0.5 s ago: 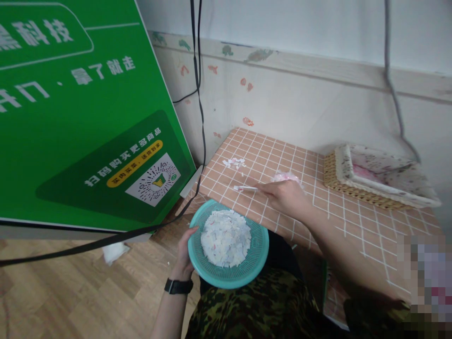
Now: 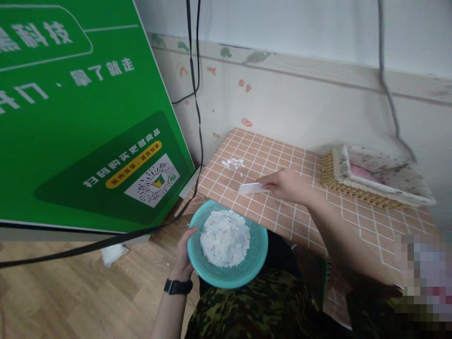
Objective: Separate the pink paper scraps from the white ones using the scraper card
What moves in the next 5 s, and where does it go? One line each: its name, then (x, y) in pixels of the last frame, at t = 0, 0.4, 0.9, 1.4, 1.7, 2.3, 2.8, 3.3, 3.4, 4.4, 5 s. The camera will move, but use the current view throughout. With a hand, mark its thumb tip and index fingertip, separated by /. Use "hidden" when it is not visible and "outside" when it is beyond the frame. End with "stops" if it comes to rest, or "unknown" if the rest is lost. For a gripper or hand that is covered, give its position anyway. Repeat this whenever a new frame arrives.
white scraper card: (253, 188) (259, 188) (256, 194) (257, 193) (260, 192) (259, 203) (254, 205) (251, 206) (251, 207) (253, 189) (293, 179)
left hand: (200, 229)/(204, 228) (200, 229)/(204, 228) (201, 229)/(206, 228) (203, 230)/(206, 229) (203, 230)/(205, 228) (203, 229)/(207, 229) (202, 231)/(207, 229) (202, 234)/(209, 229) (203, 234)/(210, 229) (204, 237)/(208, 235) (204, 237)/(206, 236)
right hand: (265, 184)/(252, 180) (271, 185)/(259, 183) (275, 192)/(263, 192) (275, 192)/(263, 192) (278, 197)/(266, 191) (275, 215)/(263, 201) (272, 220)/(259, 206) (270, 221)/(258, 210) (268, 223)/(256, 212) (259, 191)/(258, 179) (301, 177)/(298, 168)

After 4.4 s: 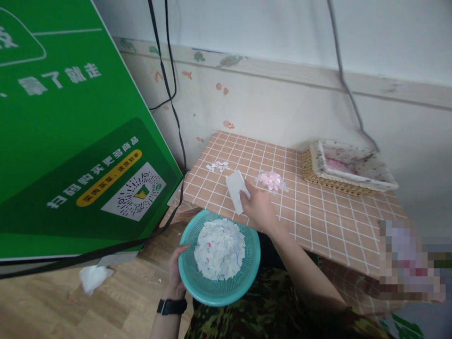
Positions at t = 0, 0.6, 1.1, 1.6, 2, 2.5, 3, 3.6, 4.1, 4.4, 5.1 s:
teal plastic colander: (219, 258) (220, 259) (234, 258) (237, 257) (237, 257) (236, 258) (235, 257) (231, 256) (218, 251) (217, 250) (213, 252)
white scraper card: (238, 191) (275, 177) (239, 157) (242, 159) (238, 156) (238, 161) (239, 166) (247, 168) (235, 185) (238, 183) (218, 207)
left hand: (192, 246)/(196, 244) (193, 247)/(195, 245) (208, 244)/(211, 245) (209, 241)/(214, 241) (210, 241)/(214, 245) (209, 241)/(213, 241) (209, 242)/(213, 242) (205, 243)/(210, 242) (190, 238)/(194, 237) (189, 235)/(192, 233) (184, 237)/(188, 237)
right hand: (244, 192)/(242, 181) (282, 175)/(279, 166) (248, 154)/(240, 151) (252, 156)/(243, 154) (248, 152)/(240, 151) (249, 158)/(240, 158) (249, 162)/(241, 162) (256, 169)/(249, 165) (247, 186)/(241, 183) (247, 187)/(242, 178) (236, 217)/(221, 206)

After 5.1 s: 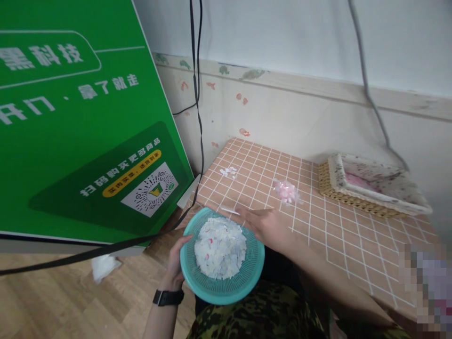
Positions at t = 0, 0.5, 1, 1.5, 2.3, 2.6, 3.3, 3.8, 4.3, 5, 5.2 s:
teal plastic colander: (222, 256) (224, 258) (224, 261) (231, 270) (239, 273) (240, 274) (239, 275) (239, 273) (236, 272) stops
white scraper card: (230, 211) (244, 165) (239, 166) (261, 185) (261, 180) (259, 178) (249, 177) (259, 178) (252, 180) (247, 179) (245, 180)
small cluster of white paper scraps: (229, 171) (228, 172) (231, 172) (248, 186) (244, 188) (243, 188) (238, 187) (240, 192) stops
left hand: (194, 237)/(198, 237) (197, 240)/(202, 240) (196, 242)/(200, 242) (205, 248)/(209, 246) (208, 249)/(210, 248) (208, 248)/(212, 247) (207, 249)/(211, 248) (207, 247)/(211, 246) (205, 248)/(208, 247) stops
right hand: (248, 224)/(234, 210) (255, 162)/(248, 158) (242, 166)/(236, 167) (272, 180)/(263, 179) (268, 176)/(259, 176) (265, 174)/(257, 174) (257, 173)/(249, 173) (266, 174)/(258, 174) (259, 176)/(252, 177) (257, 175)/(249, 177) (255, 175)/(248, 178)

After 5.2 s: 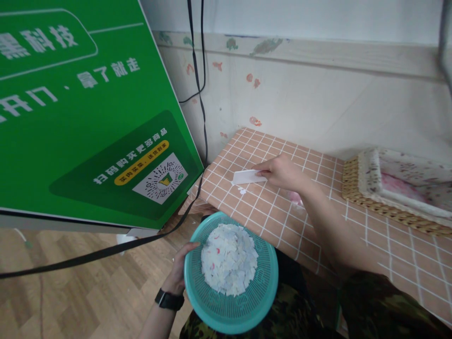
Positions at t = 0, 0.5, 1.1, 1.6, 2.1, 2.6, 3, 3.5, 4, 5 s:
white scraper card: (249, 177) (247, 174) (257, 177) (250, 197) (258, 191) (266, 191) (268, 190) (274, 189) (271, 186) (278, 188)
small cluster of white paper scraps: (242, 189) (242, 191) hidden hidden hidden (242, 185) (245, 184) (249, 178) stops
right hand: (261, 173)/(253, 175) (257, 172)/(250, 171) (254, 156)/(254, 164) (231, 181)/(231, 180) (236, 173)/(236, 175) (247, 170)/(245, 169) (251, 171)/(246, 170) (255, 169)/(253, 170) (249, 162)/(252, 167) (255, 168)/(254, 167)

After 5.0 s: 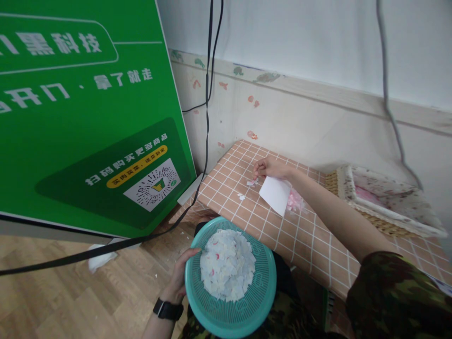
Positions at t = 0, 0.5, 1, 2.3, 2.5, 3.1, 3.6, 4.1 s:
white scraper card: (275, 194) (278, 196) (277, 198) (276, 197) (276, 198) (276, 197) (279, 196) (290, 208)
right hand: (255, 175)/(254, 175) (253, 179)/(250, 177) (253, 181)/(250, 180) (252, 174)/(255, 180) (251, 174)/(257, 178) (257, 175)/(259, 180) (260, 175)/(261, 177) (309, 173)/(299, 184)

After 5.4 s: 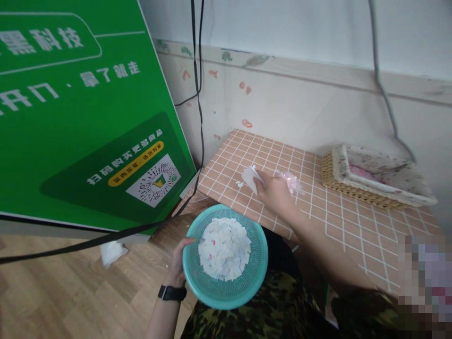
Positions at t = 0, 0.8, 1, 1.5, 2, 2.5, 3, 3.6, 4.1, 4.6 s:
teal plastic colander: (225, 257) (219, 243) (219, 244) (222, 245) (223, 249) stops
white scraper card: (252, 179) (240, 184) (238, 185) (245, 191) (275, 183) (266, 169) (264, 174) (258, 176) (260, 185) (255, 188)
left hand: (197, 240)/(203, 238) (192, 229)/(196, 228) (192, 230)/(196, 229) (195, 232)/(198, 231) (197, 234)/(201, 232) stops
right hand: (257, 179)/(255, 172) (248, 186)/(242, 181) (247, 194)/(240, 185) (252, 196)/(246, 185) (279, 174)/(279, 165) (266, 162)/(259, 155) (265, 167)/(256, 160) (260, 172)/(251, 165) (266, 182)/(258, 174) (262, 188)/(253, 180)

